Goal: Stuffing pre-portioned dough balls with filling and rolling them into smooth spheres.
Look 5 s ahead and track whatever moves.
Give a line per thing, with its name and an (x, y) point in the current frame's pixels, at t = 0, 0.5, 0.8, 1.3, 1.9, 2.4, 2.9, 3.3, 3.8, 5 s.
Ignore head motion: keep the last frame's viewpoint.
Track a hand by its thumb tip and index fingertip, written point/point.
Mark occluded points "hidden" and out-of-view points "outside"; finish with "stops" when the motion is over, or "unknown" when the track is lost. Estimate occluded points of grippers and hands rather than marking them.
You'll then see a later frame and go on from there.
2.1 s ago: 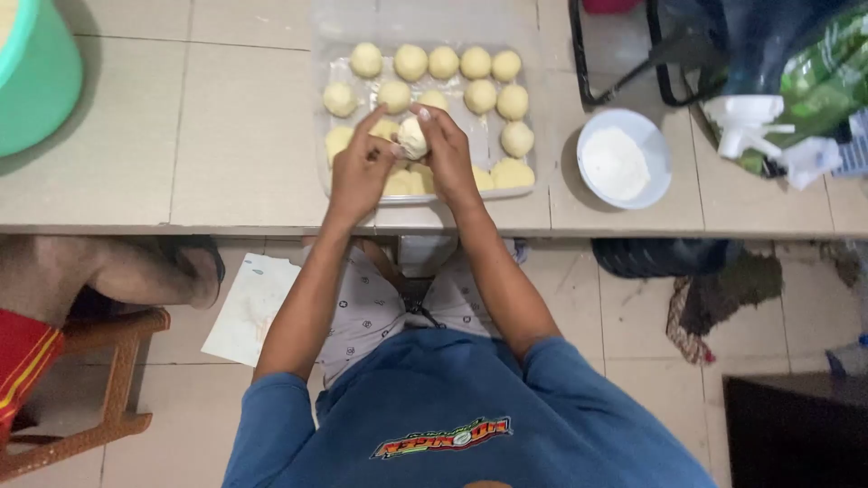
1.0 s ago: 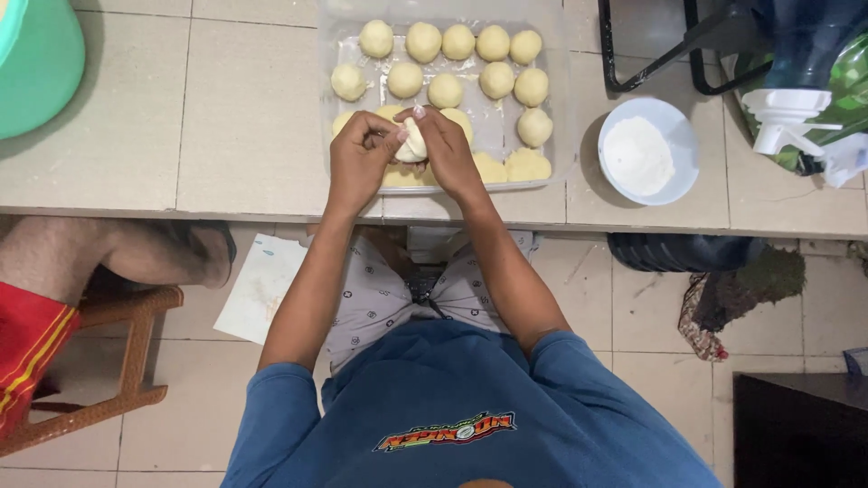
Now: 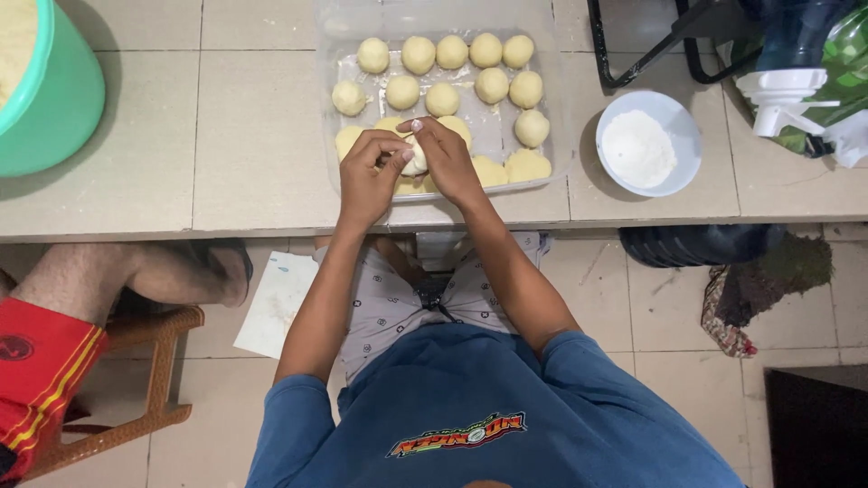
pale yellow dough ball: (412, 156) (407, 152) (406, 148) (412, 148) (415, 145) (410, 152) (409, 147) (407, 155) (406, 153) (396, 133)
left hand: (410, 150)/(410, 144) (398, 145)/(389, 124) (402, 146)/(386, 122) (399, 143)/(398, 132) (406, 151)/(406, 137) (398, 152)/(388, 122) (387, 146)/(380, 123) (405, 150)/(400, 130) (404, 144)/(390, 126) (401, 146)/(379, 104)
right hand: (420, 124)/(402, 127) (411, 123)/(396, 128) (409, 125)/(391, 120) (417, 130)/(395, 114) (428, 120)/(407, 105) (415, 116)/(396, 110) (416, 121)/(406, 105) (405, 129)/(391, 125) (411, 124)/(392, 126) (408, 137)/(402, 113)

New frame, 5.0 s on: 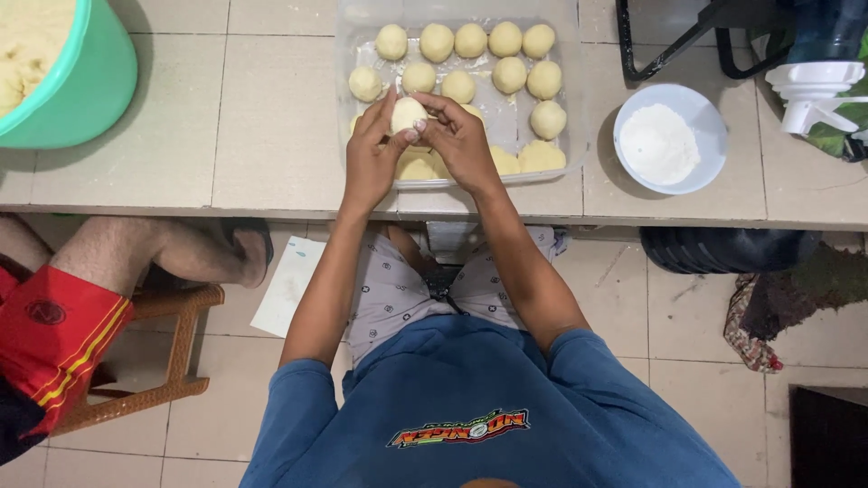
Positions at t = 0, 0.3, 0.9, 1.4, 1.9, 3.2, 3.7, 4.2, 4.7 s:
pale yellow dough ball: (408, 118) (411, 123) (413, 128) (421, 125) (420, 127) (399, 126) (391, 121) (381, 118) (360, 161)
left hand: (412, 131)/(392, 88) (415, 131)/(404, 94) (405, 129)/(407, 106) (410, 133)/(397, 98) (417, 135)/(409, 104) (396, 124)/(389, 97) (388, 119)/(382, 89) (332, 95)/(353, 41) (267, 120)/(299, 47)
right hand: (419, 121)/(414, 97) (423, 126)/(416, 100) (432, 123)/(419, 101) (442, 109)/(426, 94) (430, 118)/(419, 101) (410, 135)/(409, 103) (418, 120)/(414, 102) (389, 107)/(382, 53) (360, 235)/(356, 161)

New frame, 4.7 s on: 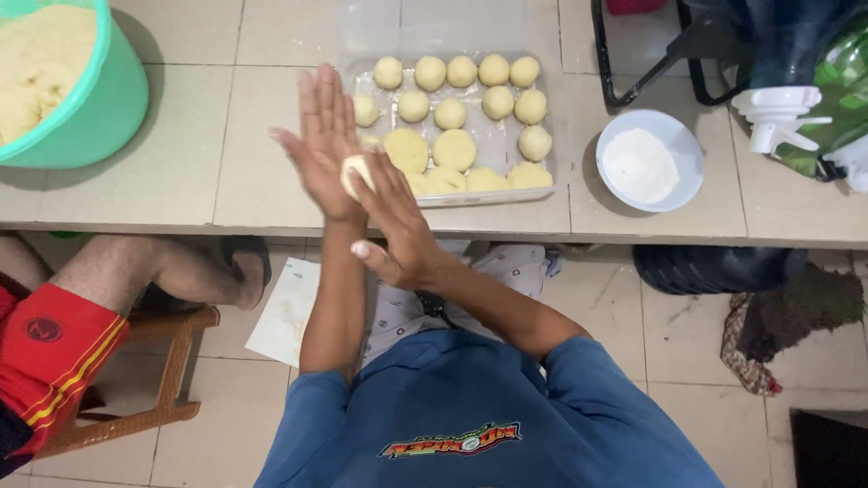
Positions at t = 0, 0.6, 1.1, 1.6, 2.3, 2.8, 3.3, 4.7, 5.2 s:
pale yellow dough ball: (358, 176) (378, 183) (389, 183) (412, 213) (375, 210) (386, 215) (435, 192) (370, 217) (378, 210)
left hand: (272, 138)/(304, 74) (386, 193)/(340, 130) (333, 145)/(326, 106) (376, 152)/(390, 94) (280, 138)/(269, 81) (321, 176)/(337, 104) (408, 242)/(407, 166) (289, 170)/(297, 99) (335, 189)/(354, 122)
right hand: (357, 244)/(354, 175) (375, 217)/(380, 127) (393, 192)/(390, 148) (438, 200)/(438, 145) (380, 265)/(388, 177) (378, 253)/(399, 162) (478, 133)/(482, 74) (370, 237)/(376, 168) (385, 247)/(386, 160)

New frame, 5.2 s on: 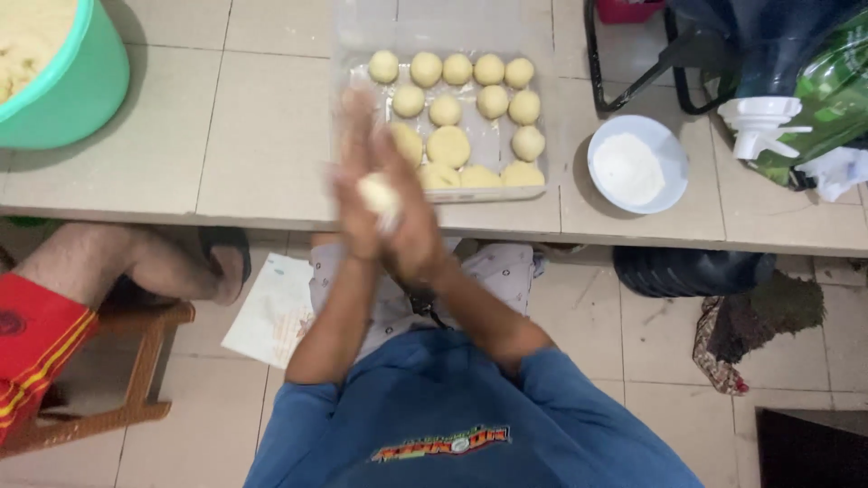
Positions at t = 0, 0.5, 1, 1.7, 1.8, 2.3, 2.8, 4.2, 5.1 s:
pale yellow dough ball: (378, 197) (387, 175) (418, 214) (386, 200) (374, 205) (363, 212) (392, 198) (436, 191) (412, 204)
left hand: (336, 174)/(355, 108) (298, 108)/(348, 64) (381, 172)/(424, 105) (337, 187)/(342, 111) (285, 152)/(290, 74) (275, 170)/(293, 91) (321, 183)/(341, 116) (417, 236)/(415, 157) (335, 137)/(365, 96)
right hand: (386, 234)/(388, 147) (391, 200)/(401, 145) (434, 191)/(456, 143) (424, 198)/(416, 128) (379, 261)/(384, 176) (374, 262)/(380, 179) (397, 217)/(408, 147) (482, 122)/(498, 69) (412, 220)/(416, 188)

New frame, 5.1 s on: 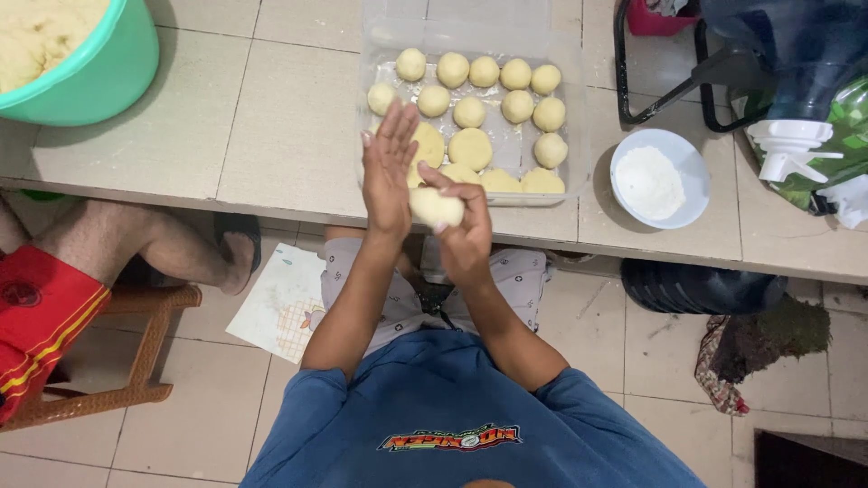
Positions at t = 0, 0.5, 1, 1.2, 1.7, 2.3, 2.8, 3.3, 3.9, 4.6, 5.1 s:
pale yellow dough ball: (435, 207) (442, 232) (447, 226) (453, 217) (386, 194) (424, 202) (438, 197) (416, 198) (460, 215) (477, 194) (414, 221)
left hand: (365, 137)/(395, 98) (419, 174)/(462, 117) (447, 208)/(462, 141) (460, 227)/(453, 155) (315, 161)/(328, 86) (376, 205)/(415, 126) (400, 209)/(423, 131) (353, 138)/(397, 83) (452, 218)/(476, 146) (462, 269)/(464, 194) (360, 201)/(372, 112)
right hand: (434, 224)/(440, 192) (454, 223)/(471, 162) (462, 180)/(492, 121) (470, 151)/(494, 94) (397, 257)/(405, 182) (443, 225)/(456, 141) (458, 201)/(470, 132) (426, 206)/(431, 180) (479, 200)/(490, 146) (541, 126)/(534, 65) (426, 290)/(428, 199)

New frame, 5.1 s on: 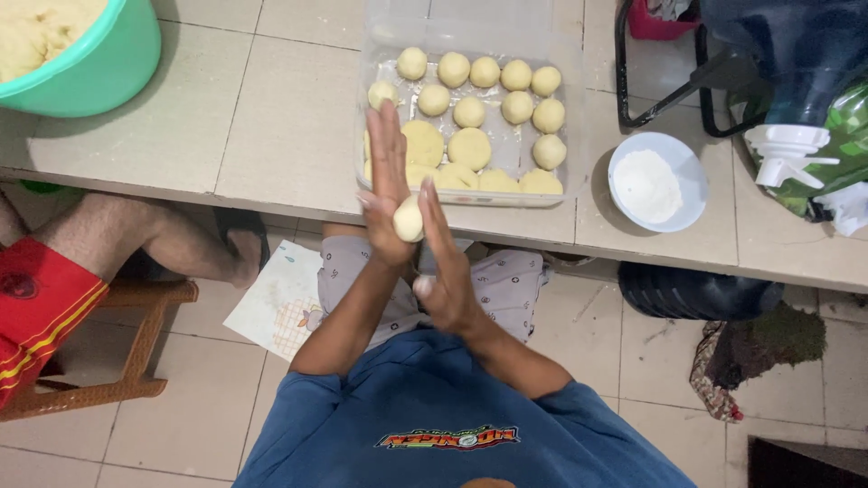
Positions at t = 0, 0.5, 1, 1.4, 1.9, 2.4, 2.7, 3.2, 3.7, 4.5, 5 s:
pale yellow dough ball: (410, 218) (449, 200) (439, 218) (458, 219) (472, 209) (410, 211) (453, 207) (423, 205) (451, 121) (431, 139) (433, 147)
left hand: (357, 198)/(370, 109) (422, 214)/(433, 136) (370, 167)/(406, 95) (434, 222)/(461, 148) (435, 270)/(464, 189) (351, 181)/(384, 102) (418, 218)/(448, 148) (362, 165)/(389, 88) (425, 118)/(424, 100) (432, 135)/(431, 114) (429, 136)/(432, 118)
right hand: (421, 287)/(425, 197) (448, 212)/(462, 153) (432, 223)/(437, 187) (479, 203)/(508, 151) (523, 153)/(545, 89) (419, 266)/(424, 182) (457, 183)/(477, 131) (411, 249)/(440, 173) (445, 135)/(460, 97) (436, 135)/(436, 114) (438, 130)/(431, 126)

